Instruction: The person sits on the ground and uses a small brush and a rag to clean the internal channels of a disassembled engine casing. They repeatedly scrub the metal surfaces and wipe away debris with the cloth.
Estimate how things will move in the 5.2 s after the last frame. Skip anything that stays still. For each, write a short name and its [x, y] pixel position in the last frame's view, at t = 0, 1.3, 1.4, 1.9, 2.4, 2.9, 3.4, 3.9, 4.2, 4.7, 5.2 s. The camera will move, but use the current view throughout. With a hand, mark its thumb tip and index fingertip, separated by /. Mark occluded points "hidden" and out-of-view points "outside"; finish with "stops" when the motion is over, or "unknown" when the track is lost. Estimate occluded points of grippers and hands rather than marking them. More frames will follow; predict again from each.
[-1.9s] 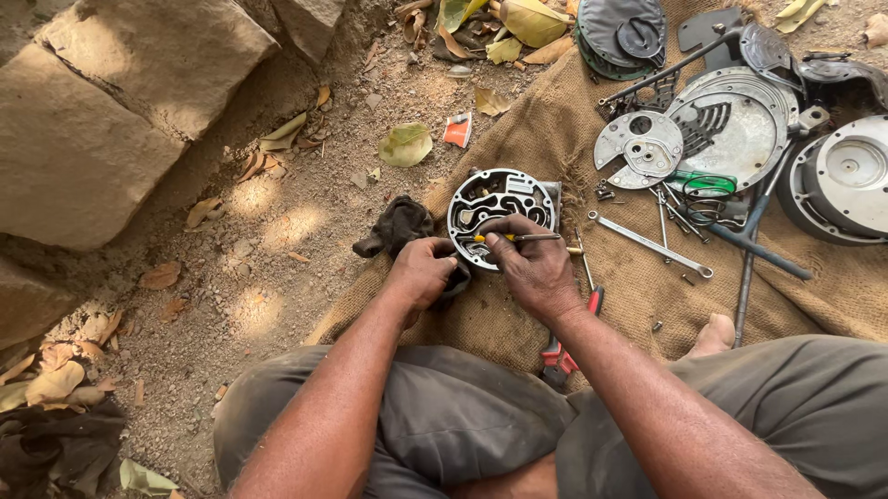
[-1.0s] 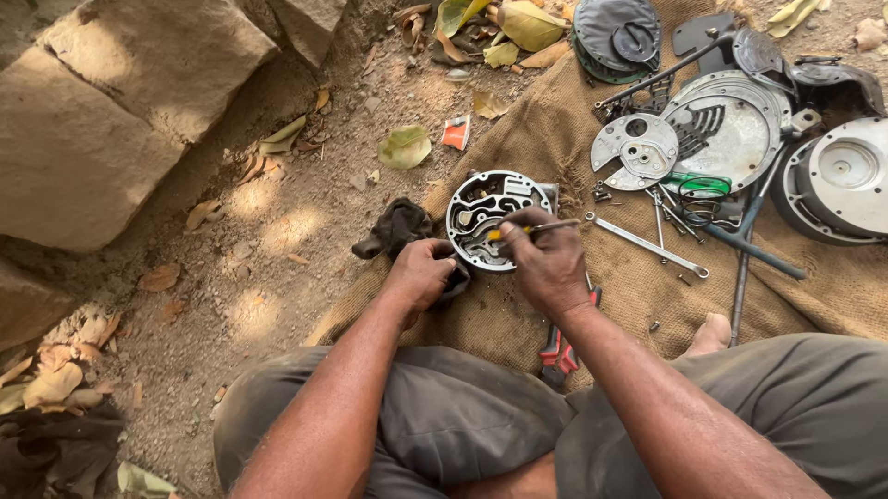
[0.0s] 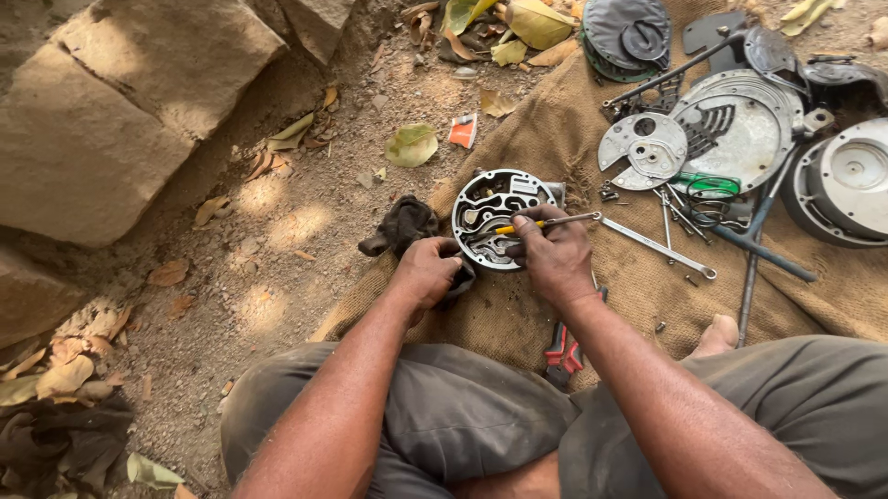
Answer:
small yellow-handled metal brush: [536, 225] [534, 228] [532, 225] [535, 228] [537, 222] [521, 228] [524, 228] [509, 258] [501, 278] [522, 251] [515, 257]
right hand: [515, 224]/[511, 224] [524, 216]/[520, 215] [523, 219]/[519, 222] [522, 218]/[519, 220] [523, 217]/[519, 218] [509, 226]/[505, 228] [509, 220]/[505, 226] [487, 260]/[485, 247] [489, 272]/[478, 268] [493, 255]/[487, 246] [496, 259]/[489, 253]

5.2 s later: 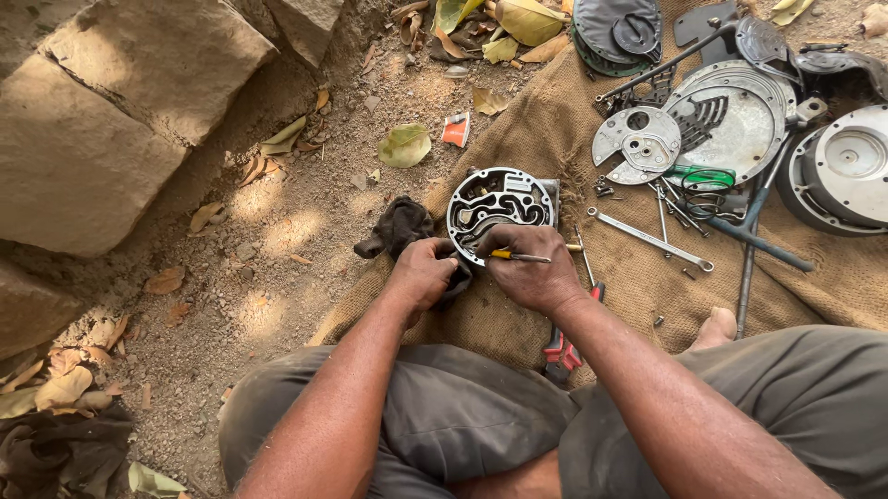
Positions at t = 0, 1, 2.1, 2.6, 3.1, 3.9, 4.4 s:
small yellow-handled metal brush: [512, 255] [523, 247] [549, 228] [544, 231] [535, 235] stops
dark greasy rag: [408, 231] [408, 231] [423, 241] [416, 231] [415, 228] [416, 227] [404, 229]
left hand: [456, 264]/[461, 251] [456, 261]/[463, 252] [428, 235]/[426, 219] [471, 258]/[478, 227] [481, 258]/[488, 240] [466, 233]/[471, 227] [466, 229]/[454, 209]
right hand: [493, 258]/[485, 252] [496, 254]/[490, 246] [514, 234]/[511, 231] [514, 231]/[514, 225] [510, 235]/[509, 231] [509, 242]/[509, 234] [502, 241]/[504, 234]

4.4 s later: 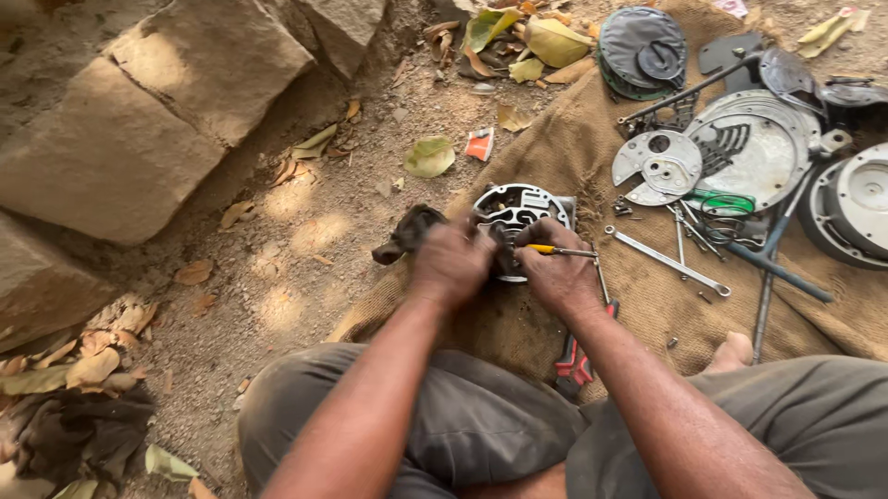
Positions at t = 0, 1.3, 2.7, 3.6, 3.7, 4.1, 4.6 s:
small yellow-handled metal brush: [552, 249] [546, 252] [523, 294] [517, 288] [515, 285] [515, 288] [524, 272]
left hand: [486, 237]/[475, 217] [513, 294]/[497, 222] [491, 267]/[476, 216] [481, 268]/[474, 221] [482, 267]/[476, 223] [482, 268]/[475, 219] [495, 278]/[471, 220]
right hand: [520, 251]/[522, 244] [527, 258]/[520, 255] [495, 272]/[494, 264] [494, 273]/[490, 261] [493, 272]/[493, 264] [493, 275]/[490, 264] [490, 267]/[490, 264]

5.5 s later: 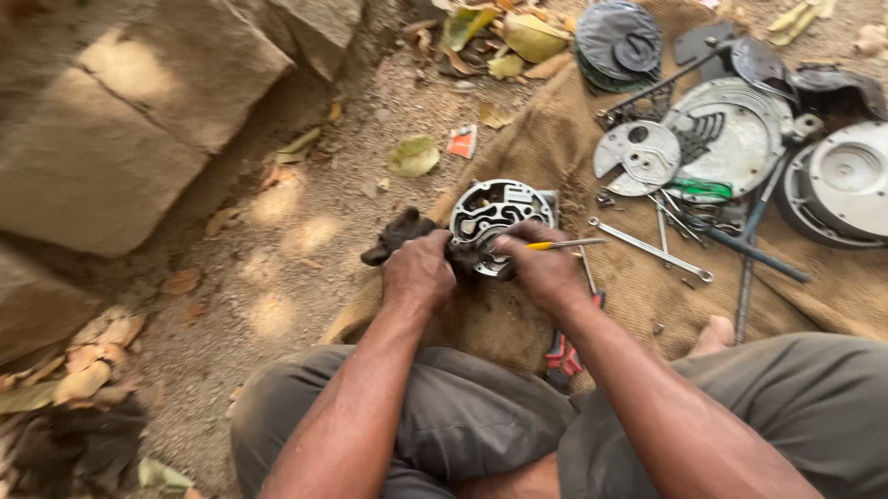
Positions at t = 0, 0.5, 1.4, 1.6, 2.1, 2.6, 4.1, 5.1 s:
small yellow-handled metal brush: [549, 245] [789, 191] [822, 228] [765, 209] [567, 249] [522, 256] [544, 218] [504, 265]
dark greasy rag: [412, 236] [407, 220] [424, 244] [437, 246] [387, 266] stops
left hand: [437, 256]/[443, 225] [406, 221]/[398, 224] [465, 235]/[451, 241] [474, 241]/[465, 233] [479, 311]/[478, 274] [420, 263]/[421, 240] [460, 266]/[450, 258] [457, 287]/[440, 240]
right hand: [497, 240]/[494, 241] [687, 174]/[680, 168] [690, 190]/[679, 182] [669, 182]/[662, 181] [534, 259]/[533, 246] [496, 279]/[498, 268] [499, 244]/[508, 236] [480, 274]/[486, 268]

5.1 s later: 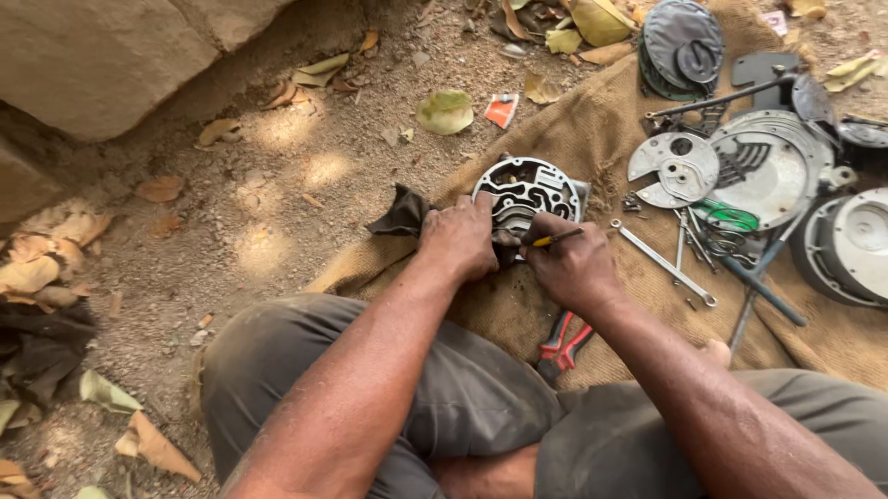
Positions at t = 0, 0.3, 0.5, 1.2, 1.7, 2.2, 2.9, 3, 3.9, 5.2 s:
small yellow-handled metal brush: [551, 238] [558, 232] [551, 225] [581, 215] [578, 207] [574, 224] [574, 221] [584, 216] [559, 235] [544, 238]
dark greasy rag: [420, 218] [423, 214] [425, 214] [422, 214] [426, 207] [430, 215] [436, 209] [437, 205] [431, 211] [420, 209]
left hand: [489, 252]/[481, 202] [508, 256]/[485, 196] [521, 261]/[489, 194] [518, 260]/[482, 204] [511, 254]/[487, 198] [509, 256]/[489, 196] [492, 206]/[482, 202] [493, 201]/[478, 204] [499, 225]/[479, 211] [478, 207]/[471, 196]
right hand: [524, 243]/[530, 238] [525, 241]/[532, 235] [544, 231]/[538, 224] [552, 232]/[550, 229] [553, 230]/[552, 220] [534, 235]/[544, 233] [537, 219]/[541, 219] [544, 214]/[544, 215] [525, 235]/[530, 231] [518, 242]/[508, 232]

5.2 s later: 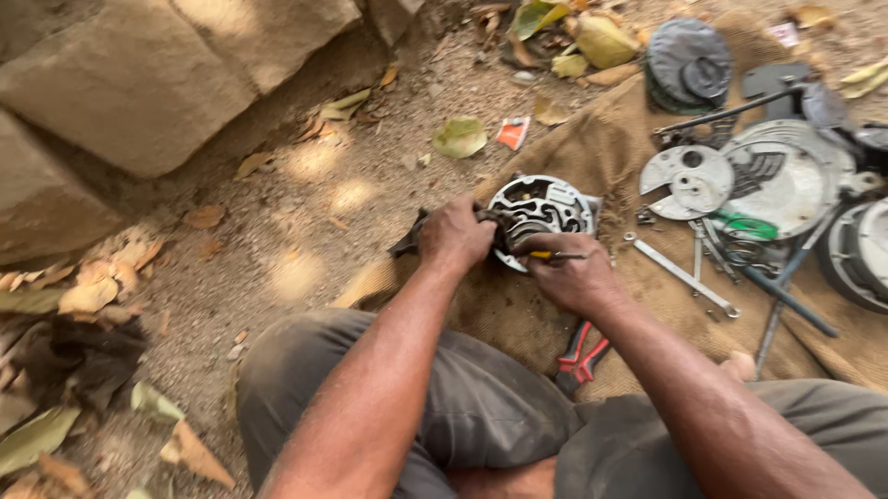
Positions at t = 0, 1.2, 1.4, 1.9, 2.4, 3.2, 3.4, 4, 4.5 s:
small yellow-handled metal brush: [549, 255] [545, 224] [549, 224] [541, 247] [544, 260] [652, 202] [586, 235] [566, 275] [566, 270]
dark greasy rag: [430, 230] [430, 232] [432, 230] [431, 230] [425, 230] [463, 158] [437, 163] [455, 168] [459, 167]
left hand: [485, 227]/[479, 216] [488, 220]/[482, 214] [488, 219]/[479, 212] [485, 220]/[481, 213] [487, 223]/[477, 216] [443, 159]/[436, 169] [446, 170]/[434, 173] [456, 175]/[442, 174] [461, 178]/[447, 176]
right hand: [524, 259]/[515, 250] [517, 234]/[522, 230] [521, 233]/[528, 228] [527, 259]/[514, 247] [530, 262]/[516, 258] [593, 212]/[588, 200] [550, 245]/[543, 239] [538, 275]/[533, 263] [529, 268]/[529, 260]

